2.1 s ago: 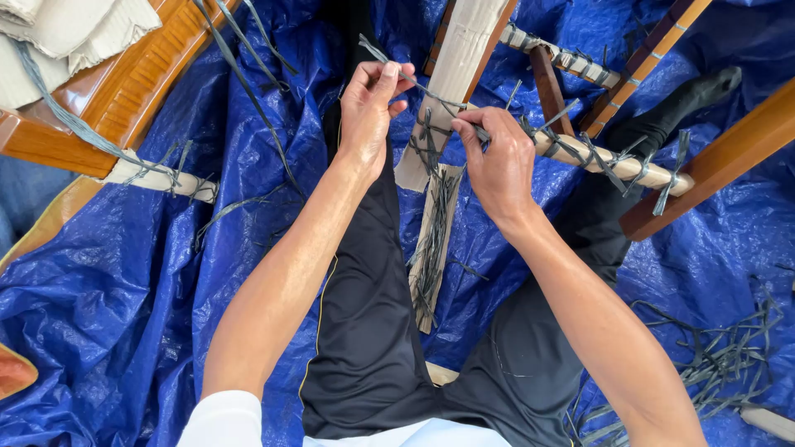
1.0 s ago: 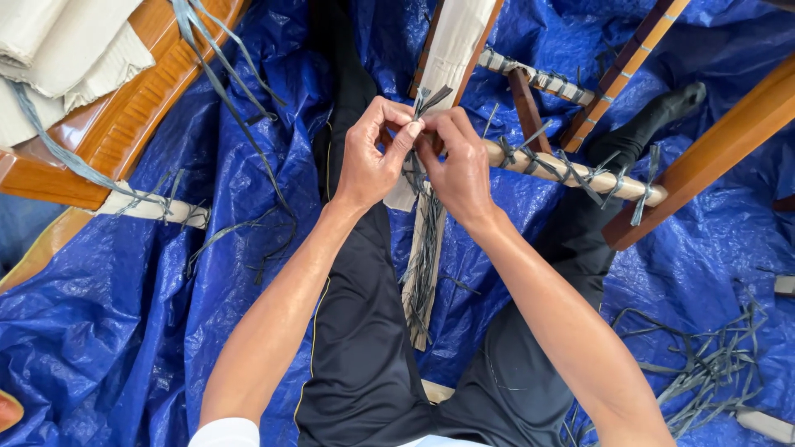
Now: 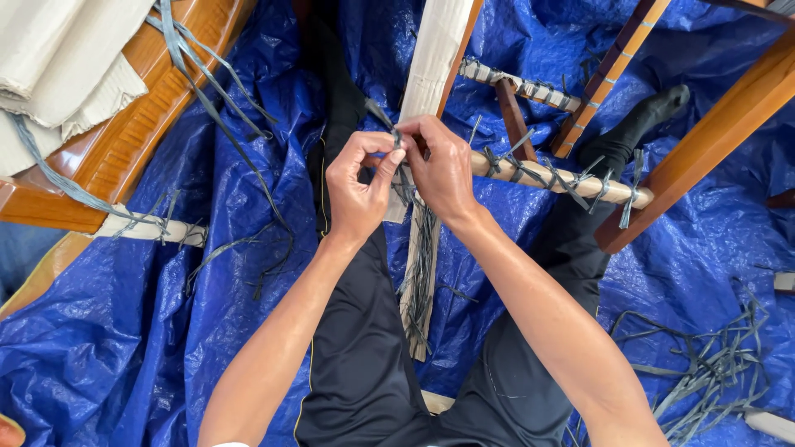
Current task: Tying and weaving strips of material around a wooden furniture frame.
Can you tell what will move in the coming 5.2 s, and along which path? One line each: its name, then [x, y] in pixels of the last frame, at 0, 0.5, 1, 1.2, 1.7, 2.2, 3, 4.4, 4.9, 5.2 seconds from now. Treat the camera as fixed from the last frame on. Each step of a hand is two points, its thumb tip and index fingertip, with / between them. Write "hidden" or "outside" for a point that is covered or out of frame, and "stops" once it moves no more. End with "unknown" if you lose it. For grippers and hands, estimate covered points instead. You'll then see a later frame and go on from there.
grey plastic tying strip: [397, 137] [411, 132] [410, 128] [406, 128] [401, 135] [403, 133] [396, 130] [428, 120] stops
grey plastic tying strip: hidden hidden hidden hidden hidden hidden hidden hidden [465, 251] [458, 278]
loose corrugated cardboard strip: [420, 278] [420, 278] [420, 278] [420, 278] [420, 278] [420, 278] [420, 278] [420, 278] [436, 252] [448, 248]
bundle of short grey strips: [421, 273] [421, 273] [421, 273] [421, 273] [421, 273] [421, 273] [421, 273] [431, 243] [431, 243] [439, 231]
left hand: [400, 149]/[395, 149] [400, 135]/[403, 122] [402, 142]/[402, 127] [401, 137]/[398, 130] [396, 136]/[392, 128] [393, 146]/[385, 144] [398, 146]/[390, 145] [428, 284]/[428, 279] [428, 283]/[427, 278] [428, 263]/[452, 278]
right hand: [402, 136]/[404, 127] [409, 138]/[406, 130] [412, 119]/[416, 116] [408, 117]/[424, 118] [405, 142]/[411, 132] [412, 136]/[412, 139] [396, 124]/[405, 123] [462, 266]/[465, 258] [490, 245]/[488, 246] [465, 277]/[464, 281]

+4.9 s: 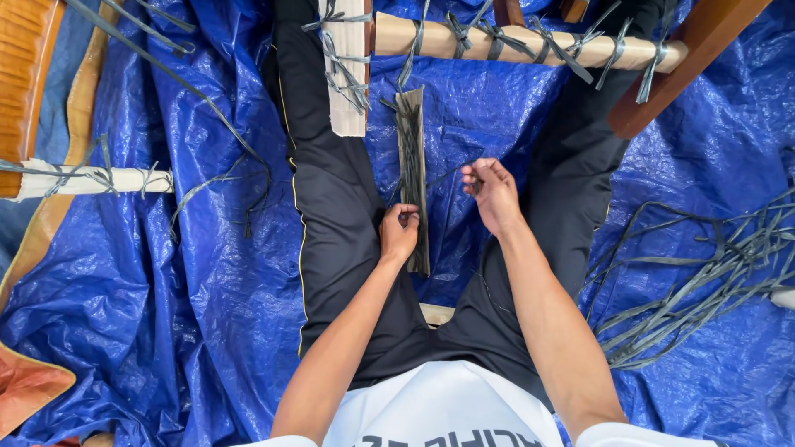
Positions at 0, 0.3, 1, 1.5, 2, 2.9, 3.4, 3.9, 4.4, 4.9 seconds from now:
grey plastic tying strip: [447, 175] [436, 207] [451, 226] [446, 192] [448, 198] outside outside outside outside outside
left hand: [415, 214]/[414, 209] [407, 194]/[437, 207] [444, 239]/[438, 240] [424, 210]/[418, 204] [363, 186]/[387, 179] [278, 19]/[305, 12] outside outside [350, 4]/outside outside
right hand: [475, 165]/[472, 167] [443, 206]/[443, 210] [460, 185]/[451, 185] [452, 185]/[440, 195] [448, 189]/[442, 201] outside outside outside outside outside

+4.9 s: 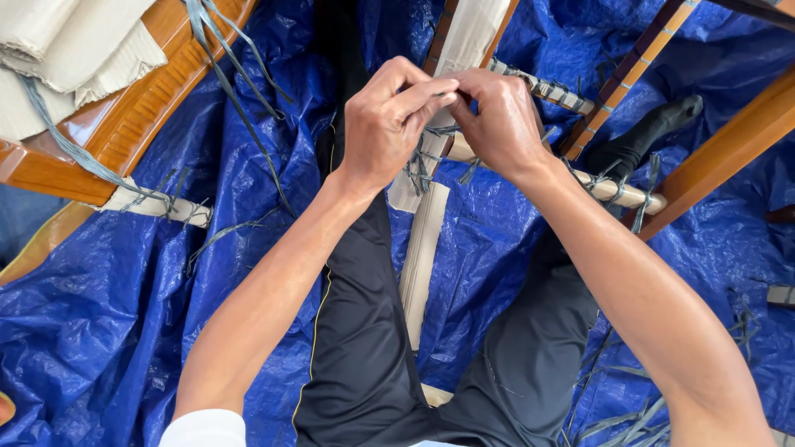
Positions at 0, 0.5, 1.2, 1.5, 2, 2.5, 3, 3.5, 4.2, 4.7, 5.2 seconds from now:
grey plastic tying strip: [455, 89] [426, 89] [425, 86] [441, 92] [445, 83] [429, 75] [425, 68] [438, 77] [433, 82] stops
left hand: [447, 94]/[450, 79] [416, 92]/[428, 82] [414, 77]/[421, 82] [411, 63]/[418, 64] [435, 90]/[434, 71] [430, 76]/[425, 79] [417, 95]/[412, 90] [433, 87]/[433, 64] [432, 88]/[429, 78] [429, 86]/[427, 77] [417, 94]/[410, 91]
right hand: [445, 97]/[441, 81] [444, 104]/[433, 90] [436, 103]/[447, 99] [461, 116]/[474, 117] [441, 63]/[455, 62] [430, 90]/[443, 75] [433, 74]/[437, 68] [439, 84]/[442, 82] [435, 71]/[445, 67] [438, 96]/[443, 83] [441, 91]/[441, 92]

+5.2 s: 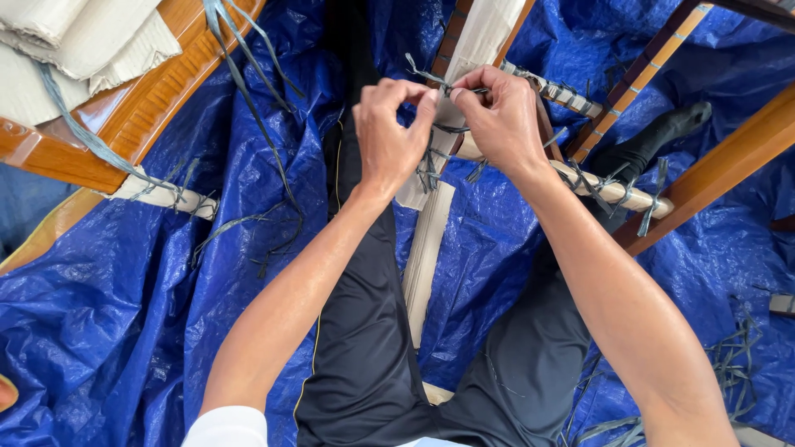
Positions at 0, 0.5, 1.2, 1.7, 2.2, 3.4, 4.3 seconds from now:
grey plastic tying strip: [446, 88] [441, 85] [459, 76] stops
loose corrugated cardboard strip: [425, 263] [425, 263] [425, 263] [425, 263] [428, 246] [459, 252] [494, 231]
left hand: [431, 93]/[424, 90] [442, 89]/[437, 89] [419, 103]/[411, 88] [428, 259]/[430, 254] [431, 281]/[424, 279] [457, 281]/[454, 281] [432, 284]/[427, 265]
right hand: [455, 91]/[455, 92] [447, 83]/[455, 85] [517, 65]/[522, 61] [465, 271]/[464, 271] [448, 270]/[449, 268] [461, 253]/[464, 256] [493, 256]/[507, 243]

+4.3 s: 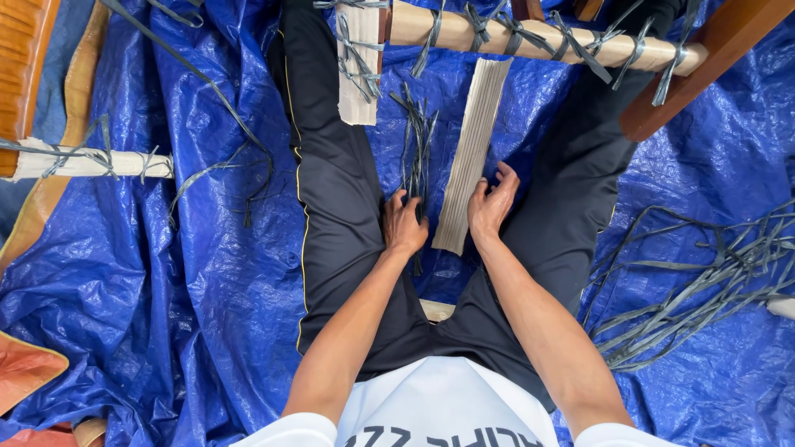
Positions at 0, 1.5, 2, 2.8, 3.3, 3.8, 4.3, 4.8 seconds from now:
grey plastic tying strip: hidden [449, 190] [477, 155] outside outside outside outside outside
loose corrugated cardboard strip: [471, 156] [465, 173] stops
left hand: [425, 220]/[418, 200] [443, 221]/[449, 217] [400, 172]/[405, 172] outside outside outside outside outside
right hand: [486, 181]/[500, 163] [451, 181]/[442, 184] [488, 150]/[483, 158] outside outside outside outside outside

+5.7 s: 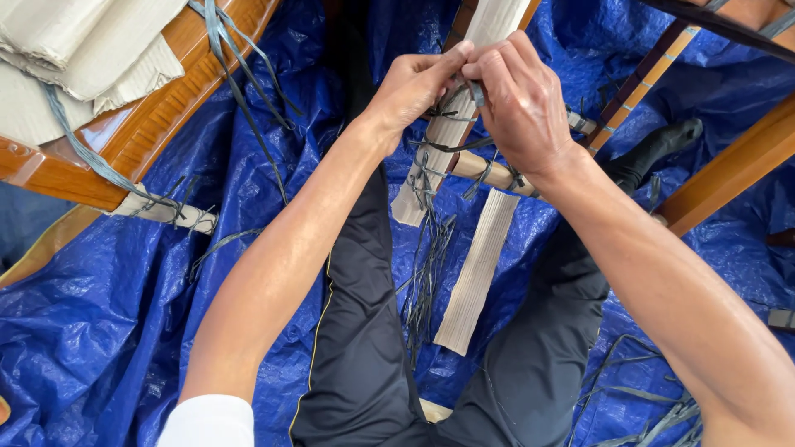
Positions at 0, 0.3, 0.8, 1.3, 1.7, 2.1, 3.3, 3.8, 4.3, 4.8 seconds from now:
left hand: [464, 53]/[457, 92] [436, 51]/[441, 61] [422, 39]/[427, 46] [463, 63]/[456, 62] [430, 60]/[433, 55] [462, 56]/[459, 49] [456, 63]/[457, 51] [454, 71]/[462, 58] [454, 66]/[452, 59] [418, 93]/[417, 75]
right hand: [473, 80]/[476, 75] [476, 86]/[487, 87] [507, 108]/[517, 112] [486, 48]/[490, 47] [466, 70]/[472, 69] [462, 75]/[458, 68] [469, 78]/[471, 67] [481, 75]/[480, 68] [467, 79]/[474, 65] [496, 156]/[507, 152]

